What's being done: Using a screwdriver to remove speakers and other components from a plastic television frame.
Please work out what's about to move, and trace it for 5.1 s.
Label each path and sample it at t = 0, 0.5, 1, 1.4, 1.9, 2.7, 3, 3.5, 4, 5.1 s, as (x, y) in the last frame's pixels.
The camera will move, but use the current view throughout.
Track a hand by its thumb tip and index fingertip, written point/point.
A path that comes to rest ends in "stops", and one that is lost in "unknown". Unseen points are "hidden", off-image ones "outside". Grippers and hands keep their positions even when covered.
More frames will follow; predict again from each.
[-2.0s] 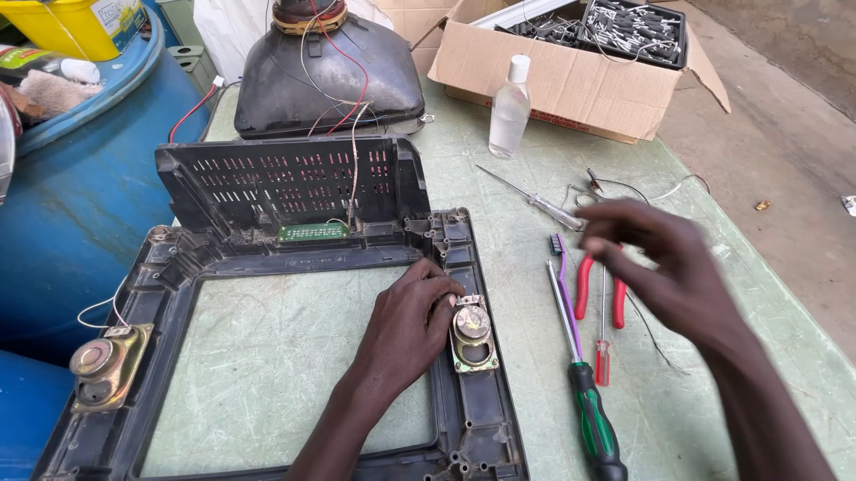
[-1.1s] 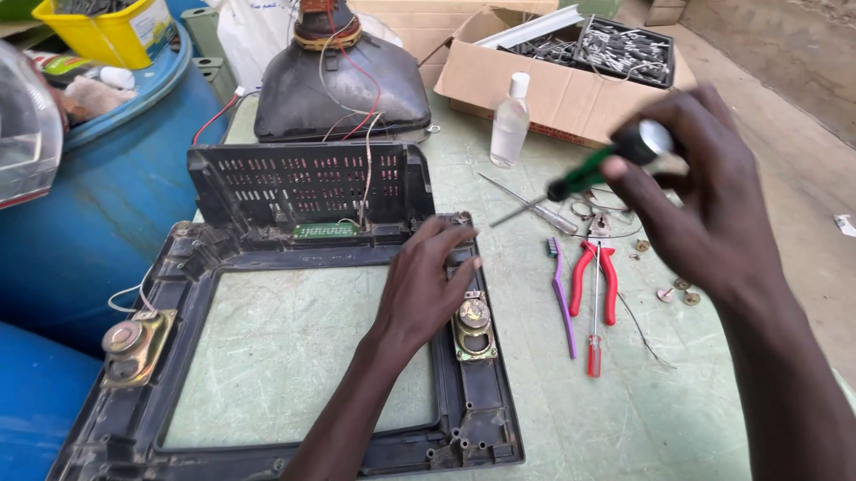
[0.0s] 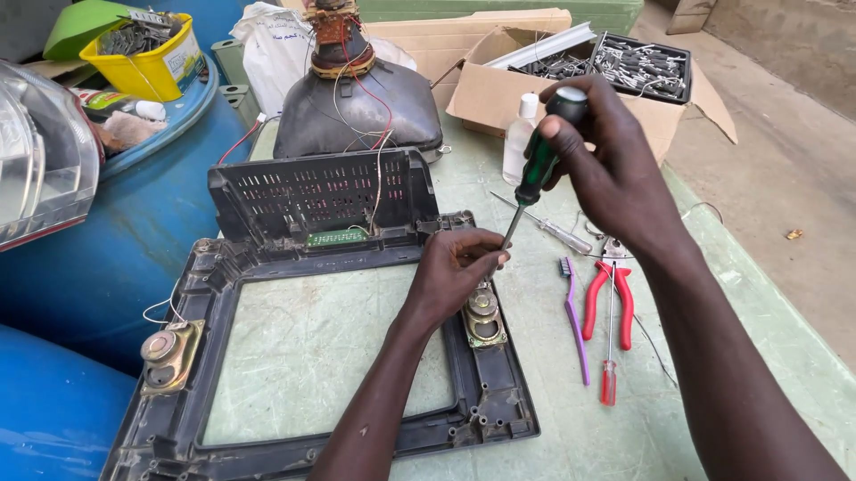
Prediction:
green and black screwdriver: (532, 184) (518, 188) (513, 186) (523, 191) (509, 190) (509, 198) (515, 194) (500, 198) stops
left hand: (506, 257)/(508, 240) (504, 259)/(510, 246) (509, 248)/(514, 243) (524, 259)/(522, 248) (506, 242)/(525, 225) (510, 246)/(522, 242) (505, 246)/(521, 240) (505, 250)/(517, 247) (501, 253)/(515, 251) (500, 260)/(513, 260)
right hand: (544, 120)/(543, 109) (513, 157)/(516, 95) (490, 190)/(507, 142) (486, 186)/(523, 171) (486, 220)/(497, 190) (507, 191)/(484, 134) (488, 190)/(505, 138) (508, 184)/(487, 124) (494, 183)/(484, 141) (497, 182)/(488, 121)

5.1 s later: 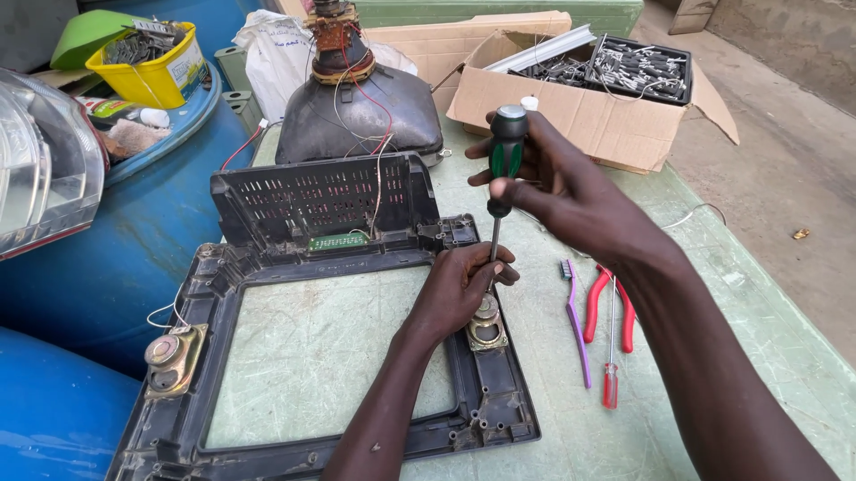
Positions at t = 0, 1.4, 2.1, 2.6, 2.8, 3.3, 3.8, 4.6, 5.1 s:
green and black screwdriver: (499, 202) (516, 201) (512, 199) (512, 196) (513, 201) (508, 198) (502, 195) (513, 192) (505, 196)
left hand: (499, 263)/(512, 263) (502, 269)/(517, 261) (500, 272)/(518, 261) (501, 273)/(515, 258) (498, 273)/(518, 259) (496, 274)/(518, 259) (495, 273)/(517, 257) (497, 275)/(516, 267) (512, 265)/(518, 238)
right hand: (492, 187)/(484, 126) (509, 169)/(497, 108) (467, 168)/(527, 126) (478, 163)/(538, 116) (508, 160)/(495, 97) (497, 167)/(499, 114) (500, 162)/(488, 103) (495, 156)/(529, 91) (507, 155)/(497, 106)

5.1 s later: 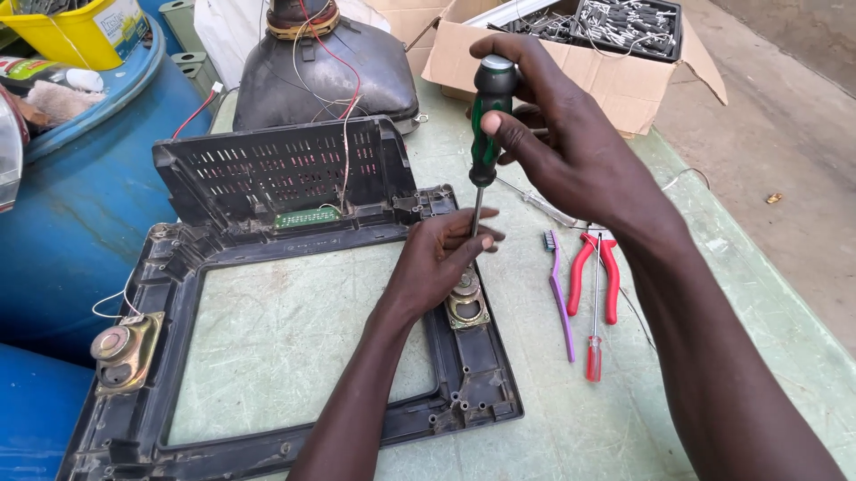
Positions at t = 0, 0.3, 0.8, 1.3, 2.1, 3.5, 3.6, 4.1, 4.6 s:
green and black screwdriver: (483, 164) (480, 170) (454, 147) (421, 166) (417, 169) (413, 179) (417, 176) (417, 174) (423, 182)
left hand: (493, 240)/(499, 211) (483, 225)/(495, 228) (468, 218)/(475, 193) (444, 237)/(453, 214) (441, 236)/(455, 214) (445, 228)/(455, 224) (441, 228)/(457, 206) (437, 223)/(453, 200) (439, 224)/(443, 231)
right hand: (484, 116)/(472, 57) (467, 125)/(472, 74) (448, 96)/(458, 17) (418, 113)/(399, 46) (409, 114)/(397, 48) (402, 149)/(394, 47) (432, 131)/(388, 84) (439, 113)/(405, 67) (429, 137)/(420, 43)

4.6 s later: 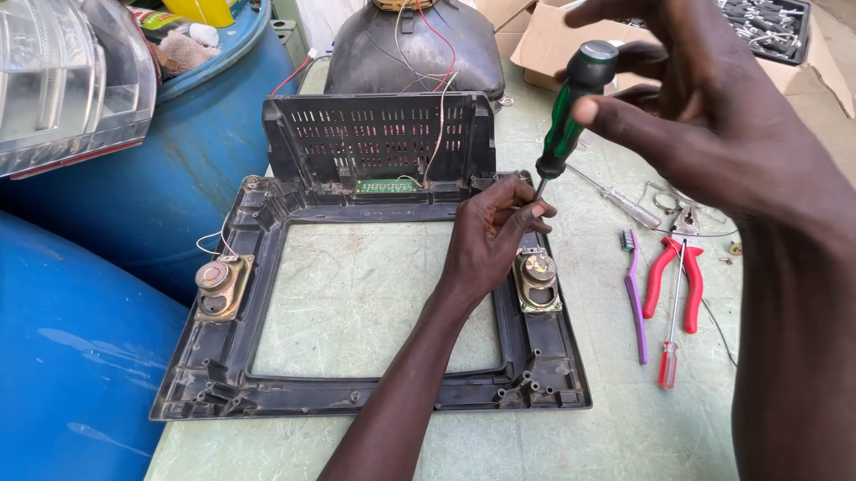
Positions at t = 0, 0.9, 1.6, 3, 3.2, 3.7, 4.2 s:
green and black screwdriver: (555, 152) (571, 160) (540, 151) (551, 156) stops
left hand: (540, 203)/(539, 211) (551, 211)/(564, 207) (536, 210)/(549, 208) (539, 222)/(552, 219) stops
right hand: (575, 106)/(585, 9) (531, 104)/(583, 81) (532, 107)/(556, 46) (549, 109)/(552, 52) (519, 95)/(597, 71) (580, 98)/(552, 59) (550, 98)/(559, 60)

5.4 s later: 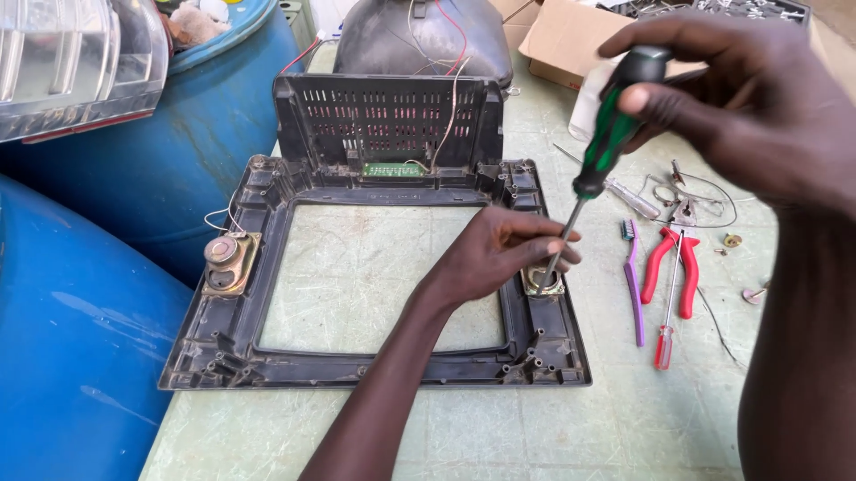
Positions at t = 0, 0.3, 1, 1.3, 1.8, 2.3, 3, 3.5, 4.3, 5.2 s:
green and black screwdriver: (594, 171) (591, 166) (580, 172) (585, 186) (597, 184) (585, 179) (614, 170) (606, 140) (589, 140) (580, 142)
black plastic television frame: (387, 250) (387, 250) (387, 250) (387, 250) (387, 250) (387, 250) (399, 243) (399, 220) stops
left hand: (563, 247)/(582, 235) (557, 240)/(571, 229) (553, 243)/(566, 233) (564, 255)/(570, 241) (564, 244)/(584, 246) (566, 240)/(583, 243) (555, 382)/(564, 288) (580, 347)/(548, 221) (554, 193)/(569, 186) (559, 197)/(572, 192)
right hand: (619, 100)/(607, 55) (609, 100)/(593, 49) (596, 101)/(574, 54) (618, 128)/(578, 95) (647, 127)/(595, 84) (619, 120)/(582, 70) (613, 116)/(620, 71) (647, 80)/(617, 5) (594, 83)/(587, 25) (600, 83)/(573, 35)

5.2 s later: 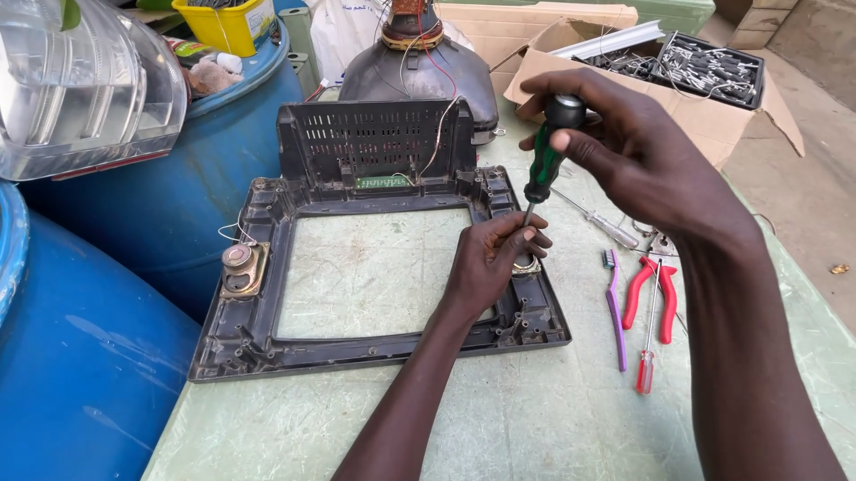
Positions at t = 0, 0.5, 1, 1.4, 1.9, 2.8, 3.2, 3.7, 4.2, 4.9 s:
green and black screwdriver: (539, 182) (542, 177) (557, 177) (543, 174) (526, 170) (539, 173) (538, 172) (529, 174) (530, 174) (583, 158)
left hand: (532, 230)/(545, 225) (533, 234)/(546, 223) (536, 239)/(548, 228) (531, 237)/(545, 227) (525, 235)/(538, 228) (528, 236)/(543, 233) (527, 237)/(541, 232) (527, 236)/(540, 235) (524, 235)/(538, 235) (536, 248)/(549, 230)
right hand: (550, 134)/(527, 96) (536, 135)/(544, 87) (539, 127)/(575, 88) (528, 131)/(552, 86) (523, 136)/(526, 76) (519, 147)/(555, 85) (545, 132)/(546, 44) (520, 136)/(522, 79) (521, 133)/(533, 72) (582, 102)/(610, 61)

